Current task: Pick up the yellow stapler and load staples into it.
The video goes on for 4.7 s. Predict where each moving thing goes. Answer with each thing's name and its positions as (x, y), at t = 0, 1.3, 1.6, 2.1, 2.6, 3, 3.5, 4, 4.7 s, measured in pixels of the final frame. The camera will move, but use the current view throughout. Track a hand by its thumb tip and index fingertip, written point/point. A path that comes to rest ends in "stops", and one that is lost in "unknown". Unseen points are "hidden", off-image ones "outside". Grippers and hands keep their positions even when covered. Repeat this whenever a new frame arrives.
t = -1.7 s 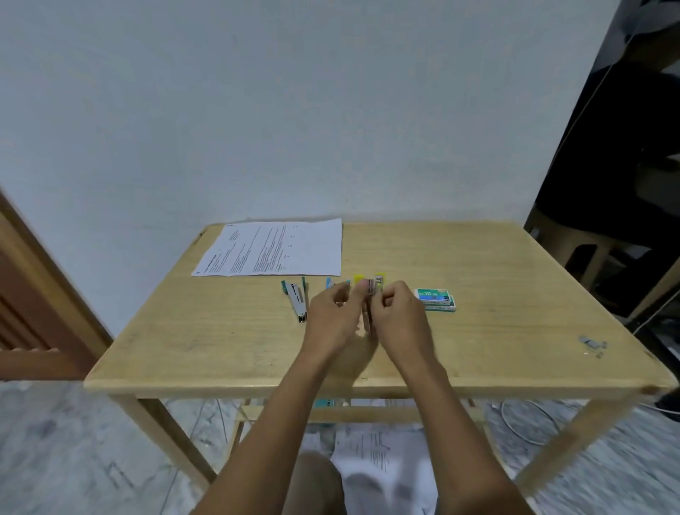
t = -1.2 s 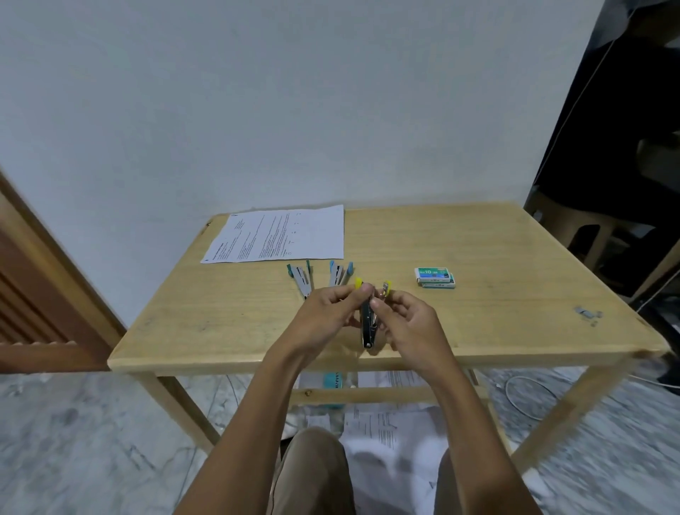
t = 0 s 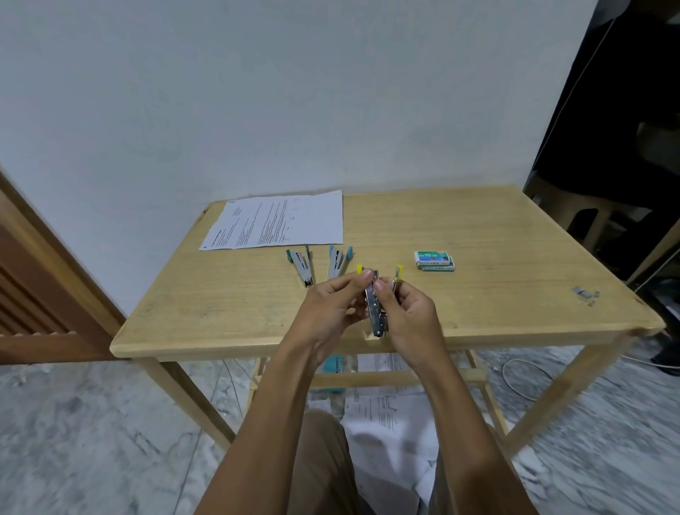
yellow-tipped stapler: (375, 304) (358, 306) (356, 300) (353, 300) (353, 297) (360, 297) (363, 265) (351, 287) (349, 287)
small leftover piece of staples: hidden hidden hidden hidden hidden hidden hidden (384, 267) (394, 287)
left hand: (374, 273)/(382, 281) (363, 277)/(374, 286) (362, 272)/(379, 276) (358, 271)/(370, 283) (351, 270)/(366, 280) (363, 271)/(371, 283) (379, 248)/(379, 266) (357, 263)/(366, 273) (353, 264)/(364, 273)
right hand: (376, 281)/(365, 285) (381, 254)/(385, 245) (369, 261)/(365, 245) (364, 266)/(359, 262) (362, 292)/(361, 290) (401, 266)/(390, 262) (384, 278)/(377, 262) (393, 259)/(386, 267) (407, 268)/(396, 260)

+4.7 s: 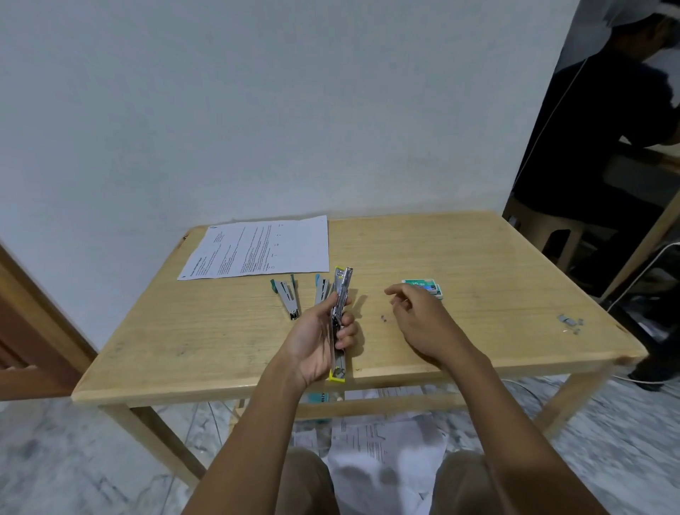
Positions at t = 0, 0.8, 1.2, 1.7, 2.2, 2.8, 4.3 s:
yellow-tipped stapler: (338, 322) (353, 332) (372, 301) (369, 309) (333, 320) stops
green and blue staple box: (423, 287) (423, 287) (418, 282) (427, 317) (430, 318) (428, 319) (427, 323)
left hand: (341, 295)/(352, 305) (353, 299)/(354, 313) (361, 305)/(357, 317) (352, 297)/(350, 313) (416, 314)/(396, 293) (420, 326)/(408, 312) (412, 327)/(408, 315)
right hand: (396, 299)/(385, 290) (425, 292)/(438, 270) (414, 287)/(422, 273) (424, 321)/(427, 300) (427, 324)/(436, 295) (428, 323)/(432, 314) (414, 323)/(416, 324)

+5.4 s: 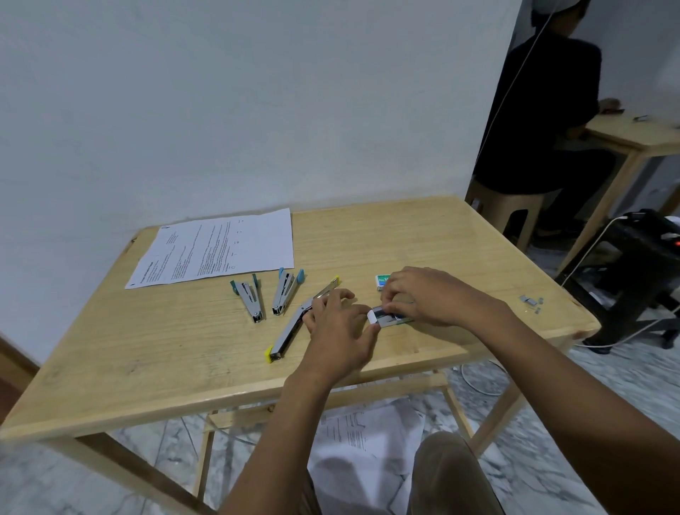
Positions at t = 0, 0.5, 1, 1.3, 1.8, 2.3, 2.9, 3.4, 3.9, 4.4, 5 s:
yellow-tipped stapler: (299, 316) (299, 316) (324, 296) (324, 279) (307, 331) (304, 332) (303, 335) (303, 329) stops
strip of staples: hidden (390, 287) (384, 292) (375, 283) (326, 291) (321, 292) (322, 291) (320, 289) (319, 289) hidden hidden
left hand: (378, 320)/(374, 308) (368, 304)/(360, 279) (325, 295)/(315, 308) (324, 283)/(321, 298) (320, 307)/(334, 307) (323, 306)/(335, 304) (323, 305)/(335, 300) (321, 306)/(331, 302) (318, 306)/(328, 300) stops
right hand: (381, 305)/(383, 307) (395, 287)/(389, 283) (389, 292)/(388, 288) (381, 284)/(378, 281) (331, 285)/(325, 283) (324, 281)/(318, 281) (324, 277)/(318, 280) (317, 285)/(318, 273) (322, 283)/(319, 284) (327, 305)/(316, 299) (314, 308)/(315, 297)

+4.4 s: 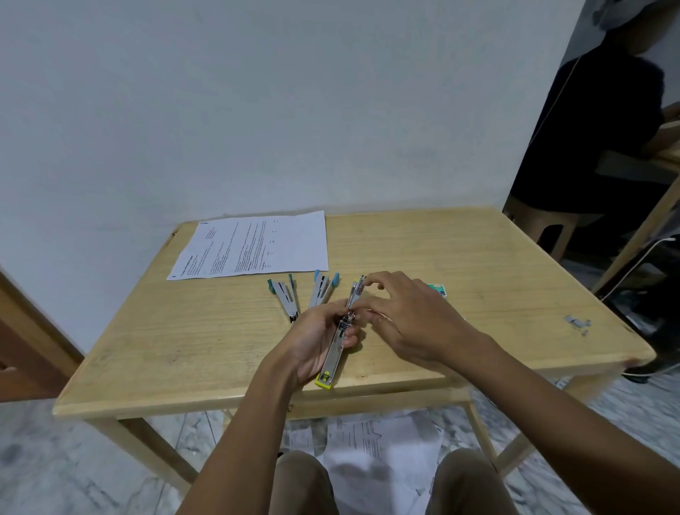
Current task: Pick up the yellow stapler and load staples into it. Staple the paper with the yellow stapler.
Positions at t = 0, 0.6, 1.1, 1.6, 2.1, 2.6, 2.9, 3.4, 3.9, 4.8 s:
yellow-tipped stapler: (341, 332) (341, 331) (340, 331) (339, 333) (340, 333) (341, 326) (340, 330) (354, 304) (356, 307) (355, 284)
left hand: (351, 311)/(366, 304) (351, 310)/(369, 307) (350, 306)/(369, 306) (347, 307)/(365, 307) (349, 309)/(368, 302) (343, 306)/(358, 294) (339, 303)/(355, 299) (347, 302)/(368, 296) (357, 302)/(372, 295) (235, 269)/(203, 275)
right hand: (367, 311)/(354, 304) (355, 313)/(355, 302) (355, 294)/(354, 293) (355, 293)/(353, 298) (362, 300)/(353, 287) (327, 376)/(331, 343) (332, 390)/(333, 357) (372, 286)/(367, 273) (368, 272)/(353, 288) (340, 242)/(353, 275)

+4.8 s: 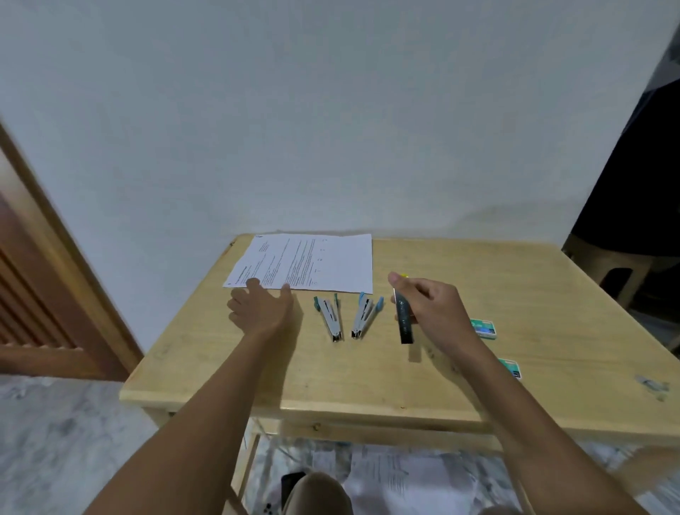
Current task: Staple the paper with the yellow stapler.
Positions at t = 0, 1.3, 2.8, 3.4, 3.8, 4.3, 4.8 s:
yellow-tipped stapler: (404, 312) (426, 285) (461, 307) (444, 309) (425, 364) (411, 362) (409, 356)
printed white paper: (306, 262) (291, 240) (371, 296) (359, 291) (350, 299) (347, 300) (338, 291)
left hand: (285, 283)/(255, 285) (258, 238)/(256, 234) (339, 280)/(337, 267) (374, 308)/(371, 295) (373, 310)/(370, 304) (373, 313)/(368, 308) (363, 301)/(362, 298)
right hand: (392, 269)/(399, 302) (421, 262)/(414, 280) (439, 266)/(430, 271) (408, 288)/(403, 303) (413, 316)/(399, 343) (399, 311)/(383, 328) (406, 306)/(387, 323)

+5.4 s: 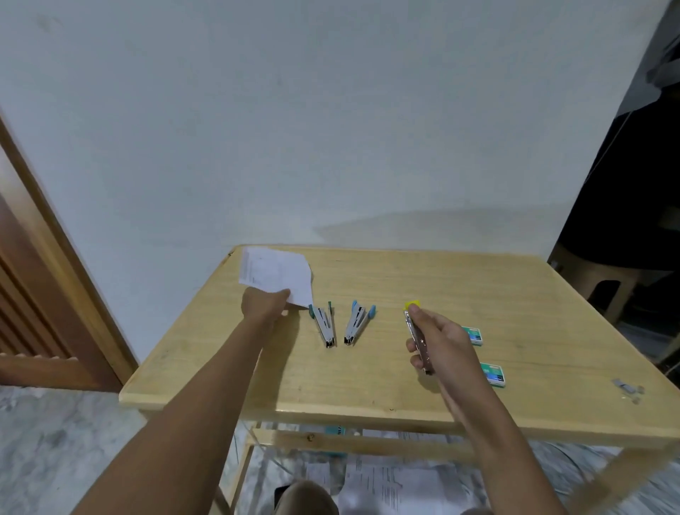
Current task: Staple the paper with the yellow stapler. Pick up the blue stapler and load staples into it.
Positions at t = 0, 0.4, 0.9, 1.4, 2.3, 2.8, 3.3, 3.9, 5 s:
yellow-tipped stapler: (418, 337) (398, 300) (385, 270) (386, 270) (387, 263) stops
blue-tipped stapler: (357, 323) (357, 323) (357, 323) (357, 323) (364, 331) (382, 324) (391, 345) (427, 366) (383, 385)
left hand: (290, 289)/(270, 295) (285, 300)/(268, 300) (287, 300)/(272, 298) (287, 299)/(272, 297) (292, 290)/(271, 279) (378, 289)/(379, 320) (385, 297)/(400, 324) (403, 368)/(401, 382) (385, 336)/(402, 364)
right hand: (409, 305)/(404, 312) (389, 295)/(396, 297) (376, 268)/(394, 269) (391, 281)/(389, 274) (376, 311)/(376, 327) (387, 285)/(387, 288) (388, 317)/(382, 306) (453, 313)/(432, 308) (397, 342)/(396, 339)

